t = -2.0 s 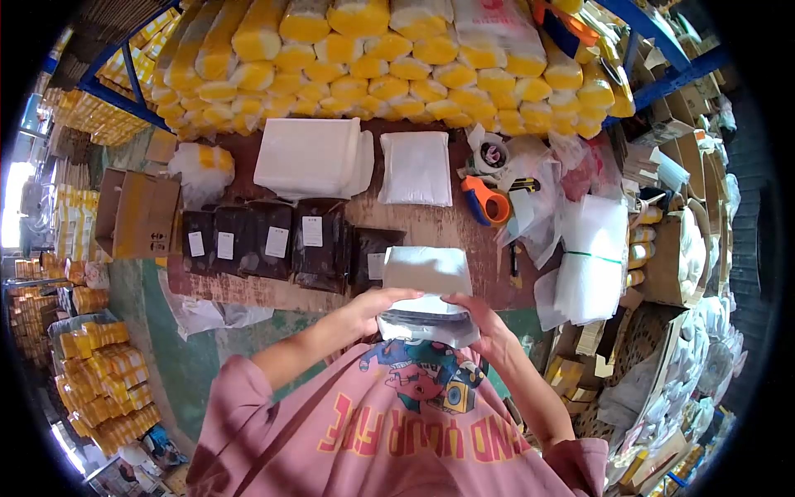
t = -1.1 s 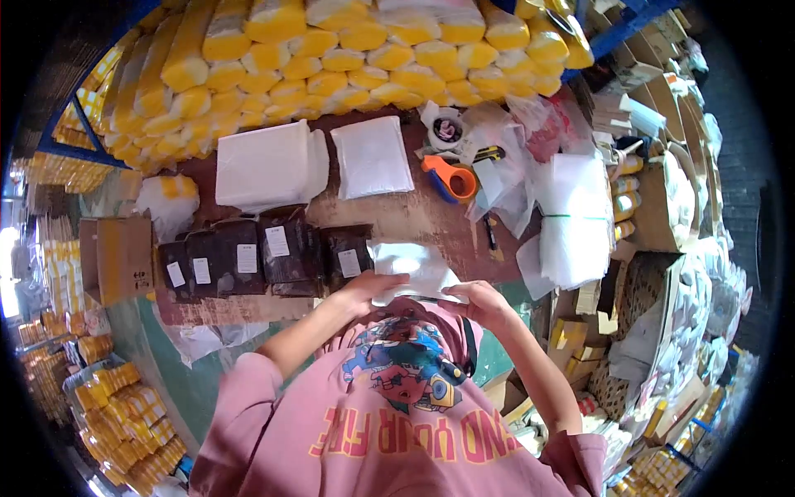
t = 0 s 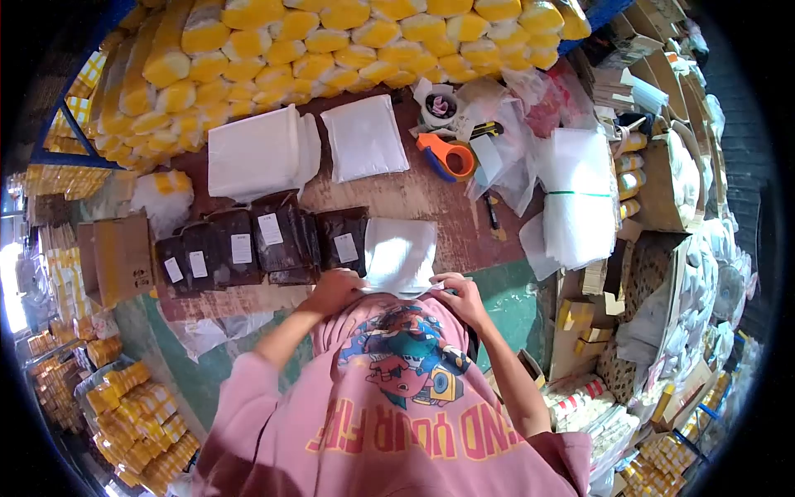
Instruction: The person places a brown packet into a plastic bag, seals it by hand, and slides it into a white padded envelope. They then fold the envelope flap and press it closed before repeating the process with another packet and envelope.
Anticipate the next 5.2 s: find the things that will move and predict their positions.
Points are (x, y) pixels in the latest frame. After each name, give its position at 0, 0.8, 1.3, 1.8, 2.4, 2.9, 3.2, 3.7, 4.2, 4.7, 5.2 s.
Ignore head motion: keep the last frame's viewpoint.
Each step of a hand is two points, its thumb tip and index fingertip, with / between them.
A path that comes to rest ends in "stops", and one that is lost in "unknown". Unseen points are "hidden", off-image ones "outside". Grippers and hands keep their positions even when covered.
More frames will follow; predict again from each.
filled white padded envelope: (400, 256) (425, 221) (428, 239) (434, 244) (429, 246) stops
thin white adhesive backing strip: hidden hidden hidden (459, 283) (455, 286) (228, 474) outside hidden hidden hidden hidden
left hand: (363, 292)/(369, 289) (421, 280)/(430, 270) (421, 294)/(421, 291) (475, 284)/(467, 283) (450, 287)/(451, 289) (224, 495)/(222, 496) outside (86, 277)/(82, 277) (73, 275)/(69, 270) (395, 302)/(395, 300) (418, 285)/(419, 287)
right hand: (436, 294)/(435, 287) (478, 237)/(474, 229) (471, 265)/(468, 262) (475, 271)/(470, 275) (475, 272)/(470, 273) (482, 277)/(481, 272) (489, 265)/(485, 269) (477, 284)/(476, 288) (481, 295)/(478, 298) (495, 266)/(500, 266) (457, 269)/(456, 263)

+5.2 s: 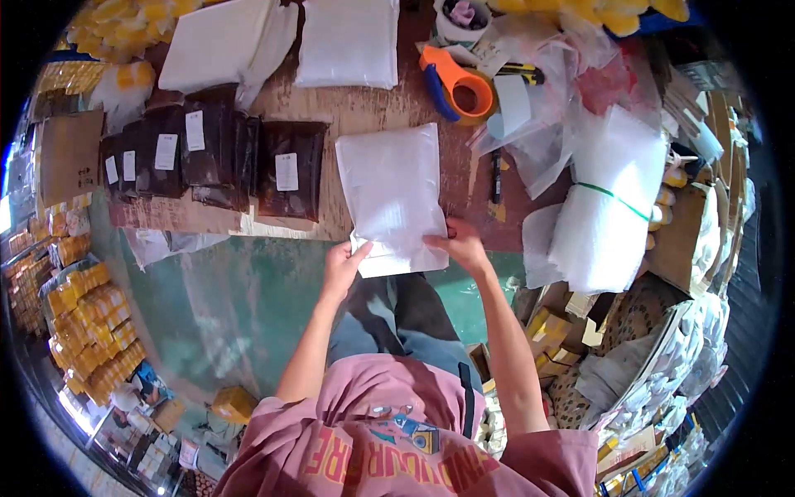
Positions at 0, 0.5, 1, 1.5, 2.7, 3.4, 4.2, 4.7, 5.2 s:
filled white padded envelope: (393, 199) (390, 206) (386, 203) (383, 202) (403, 202) (399, 190) (396, 190) (400, 186) (398, 183)
left hand: (369, 247)/(371, 248) (368, 252)/(366, 250) (343, 273)/(340, 263) (356, 262)/(365, 258) (354, 266)/(352, 255) (366, 253)/(370, 247) (362, 244)/(355, 244) (350, 244)/(346, 235) (346, 239)/(346, 240)
right hand: (428, 240)/(430, 232) (424, 254)/(432, 251) (437, 263)/(425, 252) (426, 265)/(415, 261) (452, 250)/(457, 246) (440, 253)/(441, 246) (438, 243)/(437, 245) (437, 241)/(444, 228) (452, 235)/(456, 234)

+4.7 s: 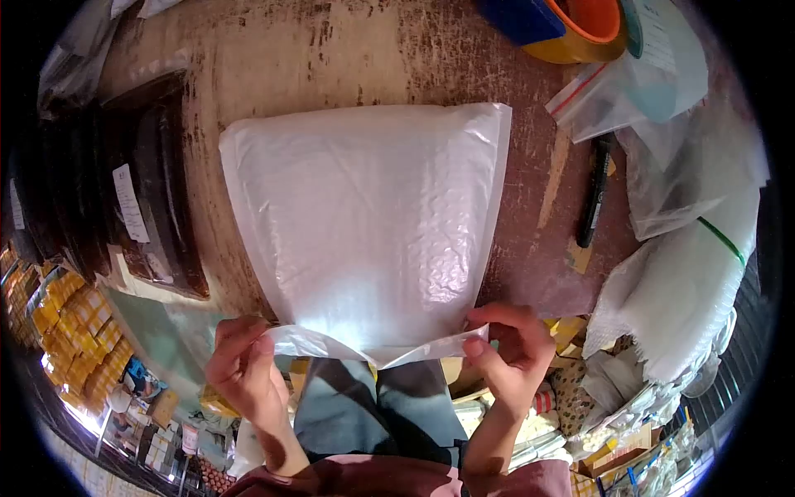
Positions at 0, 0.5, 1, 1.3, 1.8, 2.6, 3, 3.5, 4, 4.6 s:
filled white padded envelope: (370, 224) (369, 224) (366, 222) (369, 222) (361, 211) (350, 240) (344, 375) hidden hidden hidden
left hand: (272, 341)/(260, 328) (257, 345)/(259, 342) (257, 313)/(256, 311) (273, 299)/(269, 302) (354, 360)/(354, 318) (356, 356)/(288, 300) (292, 379)/(294, 386) unknown
right hand: (460, 344)/(476, 313) (493, 330)/(504, 333) (486, 304)/(491, 303) (470, 300)/(481, 297) (346, 392)/(365, 330) (374, 340)/(469, 280) (440, 387)/(424, 393) unknown

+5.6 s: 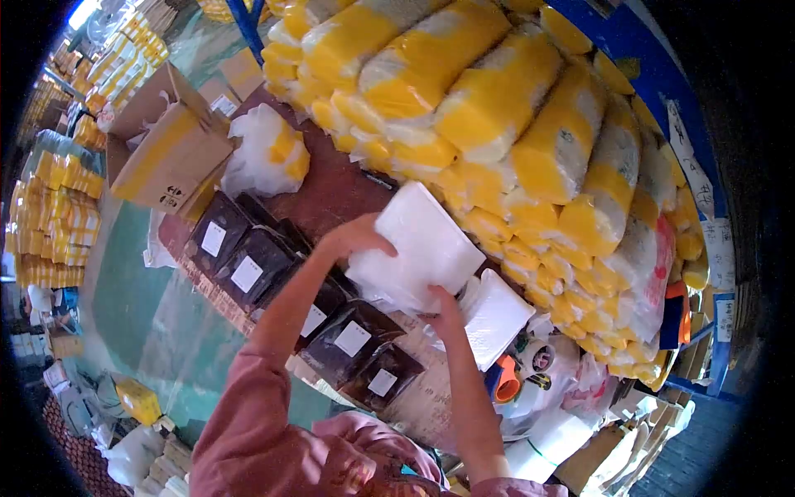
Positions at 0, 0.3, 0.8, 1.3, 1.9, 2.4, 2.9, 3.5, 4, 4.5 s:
filled white padded envelope: (496, 318) (496, 318) (496, 318) (496, 318) (496, 318) (496, 318) (500, 337) (503, 341) (501, 338) (492, 324)
stack of empty white envelopes: (415, 248) (428, 305) (498, 389) (482, 446) (481, 445) (475, 453) (474, 478) (448, 421) stops
brown packet with white label: (352, 342) (352, 342) (352, 342) (334, 367) (349, 345) (359, 334) stops
left hand: (392, 256)/(396, 229) (413, 353)/(401, 302) (431, 467)/(467, 443) (321, 384)/(313, 378) (339, 361)/(331, 357) (339, 356)/(324, 355) (460, 340)/(448, 320) (484, 336)/(473, 325) (485, 340)/(480, 322) (481, 339)/(478, 320)
right hand: (430, 291)/(432, 285) (458, 307)/(440, 293) (482, 386)/(471, 367) (488, 397)/(477, 378) (490, 410)/(479, 392) (490, 425)/(479, 406) (484, 470)/(477, 452) (459, 444)/(448, 435) (497, 388)/(499, 385) (491, 325)/(496, 317)

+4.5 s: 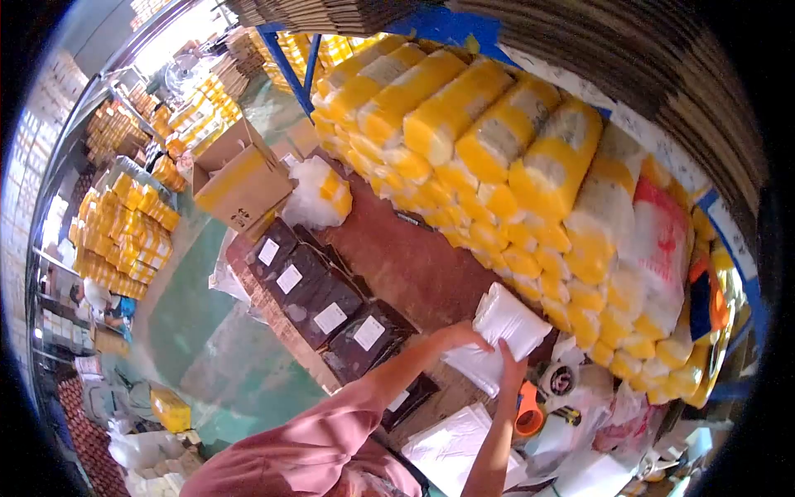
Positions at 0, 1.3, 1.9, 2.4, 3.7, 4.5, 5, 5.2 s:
filled white padded envelope: (499, 334) (505, 339) (491, 320) (420, 268) (364, 222) stops
stack of sealed white envelopes: (496, 339) (500, 342) (487, 325) (419, 273) (364, 226) stops
empty white padded envelope: hidden hidden hidden hidden (460, 444) (469, 458) stops
left hand: (489, 351)/(491, 338) (493, 340)/(477, 314) (496, 306)/(482, 289) (414, 249)/(408, 237) (346, 341)/(346, 317) (386, 362)/(379, 314) (407, 416)/(438, 386) (435, 411)/(438, 401)
right hand: (503, 342)/(514, 339) (513, 340)/(518, 337) (504, 321)/(496, 320) (429, 261)/(428, 267) (468, 409)/(464, 404) (447, 453)/(446, 449) (461, 485)/(484, 495) (461, 487)/(476, 494)

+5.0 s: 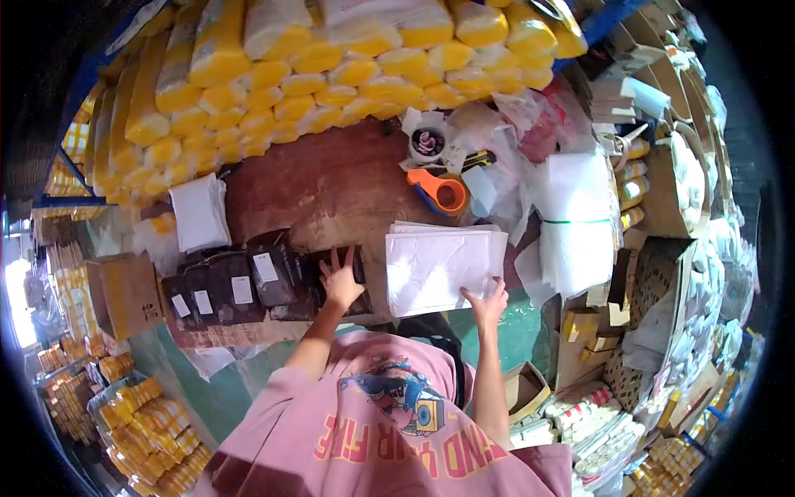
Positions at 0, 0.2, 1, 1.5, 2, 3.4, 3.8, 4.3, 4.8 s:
empty white padded envelope: (441, 271) (441, 270) (401, 301) (426, 258) (436, 248) (431, 253) stops
clear plastic zip bag: hidden hidden (466, 185) (466, 185) (466, 185) (538, 167) (548, 159) (550, 171) (580, 165)
left hand: (361, 289)/(351, 245) (367, 263)/(362, 254) (410, 315)/(413, 299) (363, 291)/(354, 284) (363, 294)/(321, 306) (345, 338)/(332, 328) (350, 334)/(342, 327) (357, 329)/(352, 325) (354, 319)/(349, 315)
right hand: (464, 291)/(493, 279) (468, 293)/(487, 286) (425, 347)/(429, 323) (482, 277)/(489, 279) (472, 303)/(480, 291) (543, 158)/(542, 162) (547, 164)/(548, 158) (546, 161)/(544, 166) (594, 139)/(588, 140)

